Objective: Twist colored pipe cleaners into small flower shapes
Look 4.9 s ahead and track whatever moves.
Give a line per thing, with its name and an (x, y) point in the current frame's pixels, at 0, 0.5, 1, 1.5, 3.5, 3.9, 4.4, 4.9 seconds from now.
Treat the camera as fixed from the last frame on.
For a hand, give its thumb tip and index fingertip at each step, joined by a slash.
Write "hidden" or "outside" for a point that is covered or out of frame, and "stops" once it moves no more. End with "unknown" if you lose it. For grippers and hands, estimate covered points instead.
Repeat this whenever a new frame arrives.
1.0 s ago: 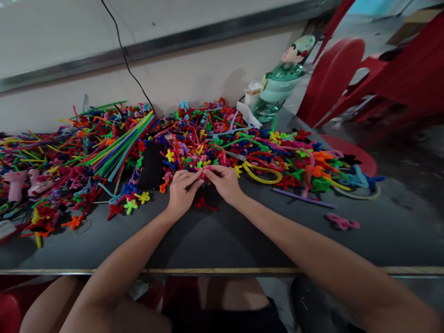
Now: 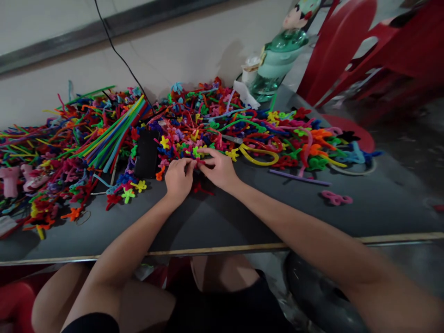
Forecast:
green pipe cleaner: hidden hidden hidden hidden (118, 129) (139, 129) (175, 159) (311, 142)
left hand: (194, 161)/(193, 163) (194, 163)/(194, 164) (193, 161)/(194, 166) (191, 160)/(192, 155) (113, 143)/(112, 146) (139, 142)/(143, 143) (122, 123)/(121, 117) (197, 170)/(210, 156)
right hand: (199, 164)/(197, 151) (198, 163)/(194, 157) (196, 163)/(193, 160) (199, 154)/(194, 168) (199, 149)/(194, 158) (143, 142)/(144, 145) (165, 151)/(163, 171) (297, 148)/(266, 144)

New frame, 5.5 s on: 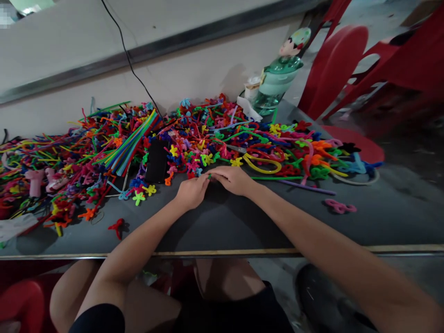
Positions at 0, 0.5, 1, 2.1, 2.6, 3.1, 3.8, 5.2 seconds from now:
green pipe cleaner: (257, 178) (210, 164) (208, 173) (207, 178) (206, 182) (240, 164) (263, 178) (253, 179)
left hand: (208, 180)/(209, 181) (207, 179)/(208, 178) (206, 175)/(207, 170) (198, 176)/(206, 173) (205, 183)/(203, 185) (200, 167)/(200, 174) (209, 173)/(205, 178) (213, 187)/(216, 180)
right hand: (211, 175)/(204, 175) (215, 161)/(211, 162) (209, 173)/(205, 172) (205, 180)/(209, 183) (206, 186)/(210, 187) (205, 174)/(208, 178) (208, 179)/(214, 182) (209, 167)/(209, 172)

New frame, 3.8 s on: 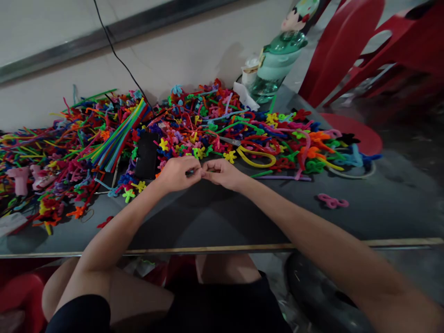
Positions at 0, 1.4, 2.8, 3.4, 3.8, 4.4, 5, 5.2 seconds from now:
green pipe cleaner: (253, 175) (244, 175) (196, 160) (204, 174) (218, 171) (216, 182) (211, 181) (204, 178)
yellow-handled scissors: (250, 155) (250, 155) (250, 155) (250, 155) (250, 155) (249, 158) (247, 155) (233, 184)
left hand: (198, 170)/(195, 175) (201, 186)/(205, 178) (193, 162)/(192, 168) (202, 178)/(203, 182) (202, 178)/(205, 178) (192, 165)/(196, 167) (185, 164)/(190, 170) (185, 164)/(190, 169)
right hand: (197, 176)/(204, 179) (200, 163)/(200, 168) (206, 155)/(203, 153) (204, 168)/(193, 168) (200, 179)/(200, 185) (255, 157)/(254, 149) (221, 153)/(237, 164) (204, 184)/(232, 190)

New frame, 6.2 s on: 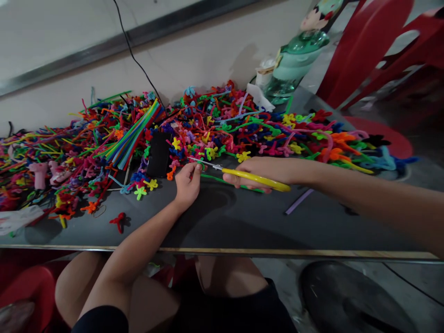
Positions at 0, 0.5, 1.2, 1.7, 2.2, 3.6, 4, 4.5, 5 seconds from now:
green pipe cleaner: (216, 179) (211, 178) (215, 156) (217, 162) (210, 166) (209, 161) (206, 165) (206, 166) (210, 175)
yellow-handled scissors: (246, 177) (239, 177) (293, 171) (282, 164) (292, 168) stops
left hand: (200, 165)/(205, 169) (200, 163)/(203, 170) (203, 167)/(207, 172) (196, 161)/(194, 175) (201, 163)/(200, 168) (208, 169)/(205, 174) (205, 168)/(202, 176) (196, 162)/(202, 162) (203, 174)/(213, 170)
right hand: (216, 178)/(242, 190) (210, 180)/(237, 190) (294, 163)/(299, 146) (270, 164)/(275, 143) (209, 170)/(206, 170) (214, 158)/(212, 160) (209, 171)/(204, 169) (207, 169)/(208, 170) (211, 176)/(212, 176)

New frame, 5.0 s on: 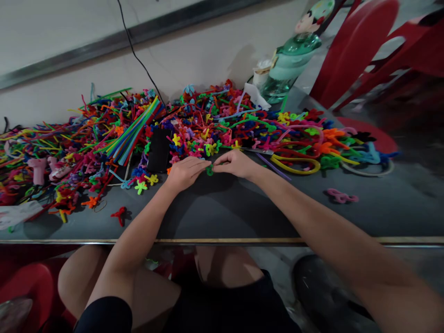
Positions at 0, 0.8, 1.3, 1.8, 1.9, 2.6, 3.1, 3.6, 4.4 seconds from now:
left hand: (203, 168)/(212, 165) (204, 167)/(210, 164) (207, 167)/(205, 175) (207, 166)/(205, 167) (206, 163)/(204, 167) (204, 157)/(203, 164) (206, 161)/(205, 163) (211, 166)/(208, 169) (201, 160)/(207, 156)
right hand: (211, 170)/(211, 171) (210, 172)/(211, 173) (213, 170)/(210, 171) (211, 168)/(209, 168) (211, 167)/(209, 167) (209, 164)/(208, 166) (209, 163)/(206, 164) (217, 151)/(216, 152) (208, 164)/(209, 165)

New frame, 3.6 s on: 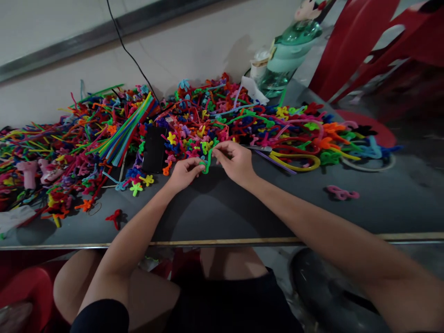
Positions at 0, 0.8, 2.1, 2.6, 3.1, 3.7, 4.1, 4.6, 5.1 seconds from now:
left hand: (208, 166)/(204, 169) (197, 160)/(203, 156) (204, 167)/(203, 163) (203, 166)/(203, 163) (204, 164)/(204, 169) (203, 161)/(201, 169) (203, 161)/(204, 164) (201, 162)/(201, 162) (200, 160)/(199, 163)
right hand: (213, 150)/(212, 151) (204, 164)/(206, 165) (209, 164)/(206, 164) (209, 168)/(209, 168) (209, 168)/(208, 168) (204, 167)/(207, 168) (204, 166)/(206, 168) (205, 165)/(204, 168) (210, 161)/(205, 158)

